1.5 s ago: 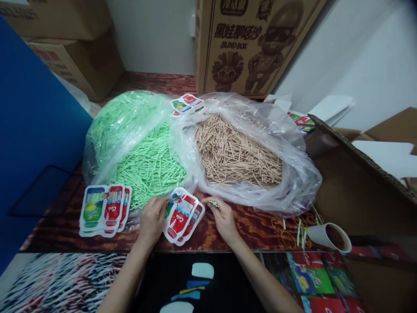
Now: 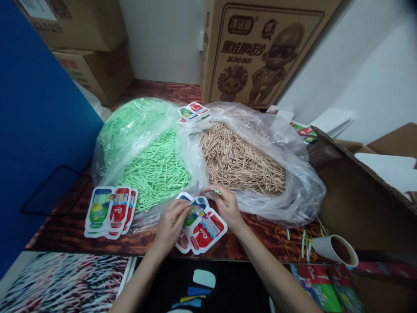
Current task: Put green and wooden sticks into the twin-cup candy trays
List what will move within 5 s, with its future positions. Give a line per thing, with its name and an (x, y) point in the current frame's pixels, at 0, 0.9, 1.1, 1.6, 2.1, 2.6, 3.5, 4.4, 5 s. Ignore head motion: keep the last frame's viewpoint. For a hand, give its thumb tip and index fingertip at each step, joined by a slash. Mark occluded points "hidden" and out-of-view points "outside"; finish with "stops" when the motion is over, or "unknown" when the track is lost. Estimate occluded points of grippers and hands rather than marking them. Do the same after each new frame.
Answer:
green and red twin-cup candy pack: (203, 226) (203, 219) (201, 217) (202, 218) (203, 212) (199, 220) (198, 218) (190, 216) (198, 206)
bunch of green sticks: (216, 191) (202, 193) (196, 202) hidden hidden hidden hidden hidden hidden
bunch of wooden sticks: hidden hidden hidden hidden hidden hidden (241, 157) (246, 157) (212, 208)
left hand: (188, 209)/(193, 208) (190, 203)/(195, 201) (191, 204)/(195, 201) (201, 216)/(196, 219) (211, 211)/(207, 212) (205, 215)/(198, 224) (206, 215)/(198, 223) (196, 209)/(194, 209) (204, 200)/(203, 201)
right hand: (211, 191)/(205, 193) (208, 199)/(204, 187) (205, 207)/(197, 199) (207, 208)/(201, 200) (208, 203)/(214, 213) (247, 173)/(246, 173) (239, 159)/(242, 163) (239, 162)/(243, 164) (209, 215)/(211, 219)

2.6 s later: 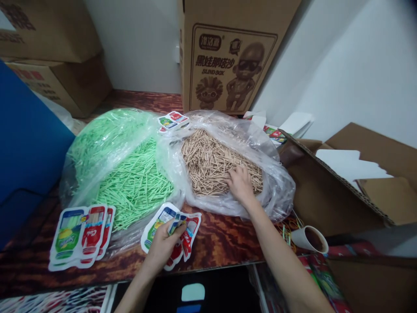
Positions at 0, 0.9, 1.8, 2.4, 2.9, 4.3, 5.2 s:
green and red twin-cup candy pack: (182, 230) (181, 229) (172, 227) (179, 216) (163, 223) (172, 228) (179, 226)
bunch of wooden sticks: hidden (220, 162) (223, 161) (194, 216) (203, 220) (201, 212) (194, 204)
left hand: (187, 225)/(180, 235) (187, 224)/(180, 234) (177, 220)/(175, 220) (184, 210)/(185, 210) (166, 213)/(165, 210) (176, 223)/(176, 223) (182, 221)/(180, 227)
right hand: (228, 176)/(227, 177) (219, 164)/(221, 168) (218, 167)/(221, 169) (191, 224)/(194, 228) (197, 219)/(194, 223) (192, 211)/(188, 215) (193, 191)/(192, 195)

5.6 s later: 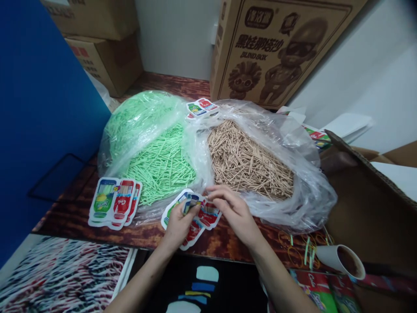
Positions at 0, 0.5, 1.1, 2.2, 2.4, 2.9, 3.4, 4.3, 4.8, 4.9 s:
green and red twin-cup candy pack: (201, 211) (190, 214) (114, 199) stops
bunch of wooden sticks: (210, 205) (199, 208) (125, 189) stops
bunch of green sticks: hidden hidden hidden hidden hidden hidden (172, 137) (206, 194) (220, 209) (220, 208)
left hand: (199, 206)/(199, 210) (182, 214)/(181, 214) (111, 190)/(94, 177) (164, 209)/(169, 204) (164, 209)/(169, 204) (163, 208)/(168, 203) (164, 209)/(169, 204) (197, 196)/(199, 183) (187, 202)/(181, 198) (184, 200)/(180, 201)
right hand: (215, 199)/(210, 199) (214, 205)/(208, 203) (199, 201)/(195, 205) (179, 166)/(177, 167) (177, 164)/(176, 162) (172, 164)/(170, 164) (171, 145)/(169, 144) (201, 199)/(200, 203) (216, 208)/(210, 210) (216, 208)/(209, 210)

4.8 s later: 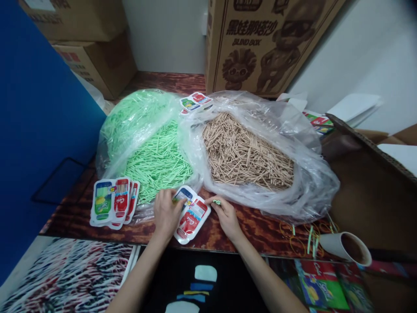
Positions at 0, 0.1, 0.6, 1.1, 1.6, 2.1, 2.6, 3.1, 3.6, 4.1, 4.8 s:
green and red twin-cup candy pack: (188, 214) (188, 214) (183, 212) (178, 216) (196, 226) (200, 223) (200, 213) (203, 212) (203, 211) (190, 211) (187, 212)
bunch of green sticks: (217, 203) (217, 202) (217, 202) (217, 202) (221, 186) (198, 190) (192, 200) hidden hidden hidden hidden
left hand: (185, 198)/(179, 194) (181, 196)/(177, 197) (174, 196)/(175, 198) (169, 199)/(173, 198) (186, 205)/(189, 207) (189, 203)/(191, 202) (186, 198)/(187, 196) (203, 213)/(200, 218) (210, 211)/(208, 212) (196, 212)/(193, 212) (192, 212)/(190, 210)
right hand: (213, 202)/(207, 204) (213, 202)/(207, 205) (213, 203)/(206, 205) (212, 202)/(206, 205) (220, 183)/(215, 184) (196, 192)/(193, 189) (199, 202)/(191, 196) (210, 203)/(211, 209) (219, 191)/(222, 204) (239, 168)/(234, 162) (238, 163)/(237, 161)

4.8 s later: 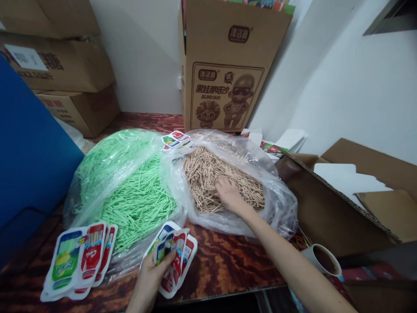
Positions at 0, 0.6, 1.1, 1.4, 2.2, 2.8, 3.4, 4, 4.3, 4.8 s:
green and red twin-cup candy pack: (171, 252) (169, 250) (170, 250) (170, 248) (166, 247) (166, 252) stops
bunch of wooden sticks: hidden (217, 171) (219, 166) (222, 169) (215, 204) (209, 247) stops
left hand: (176, 251)/(175, 250) (174, 249)/(172, 247) (176, 250)/(175, 248) (176, 250)/(173, 249) (172, 247)/(170, 243) (171, 252)/(168, 245) (168, 255)/(166, 248) (174, 255)/(172, 247) (174, 255)/(171, 248) (171, 256)/(169, 251)
right hand: (217, 191)/(216, 189) (216, 176)/(214, 176) (214, 168)/(220, 171) (216, 169)/(220, 171) (211, 206)/(208, 203) (203, 243)/(197, 242) stops

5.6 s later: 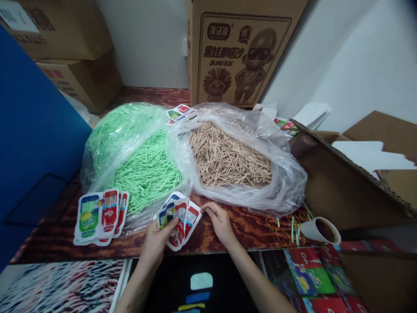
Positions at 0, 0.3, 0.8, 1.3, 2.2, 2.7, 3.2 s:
green and red twin-cup candy pack: (173, 217) (174, 218) (176, 214) (180, 211) (178, 209) (170, 205) (102, 217)
bunch of wooden sticks: (213, 211) (214, 211) (214, 210) (214, 205) (183, 182) (174, 198) (116, 209)
left hand: (179, 218)/(177, 214) (179, 219)/(177, 214) (182, 215)/(179, 212) (184, 212)/(182, 208) (180, 206)/(179, 203) (172, 203)/(174, 201) (101, 214)/(100, 211)
right hand: (206, 208)/(202, 212) (206, 208)/(202, 212) (207, 207)/(202, 211) (207, 204)/(203, 207) (182, 187)/(177, 180) (177, 195)/(171, 199) (191, 198)/(190, 197)

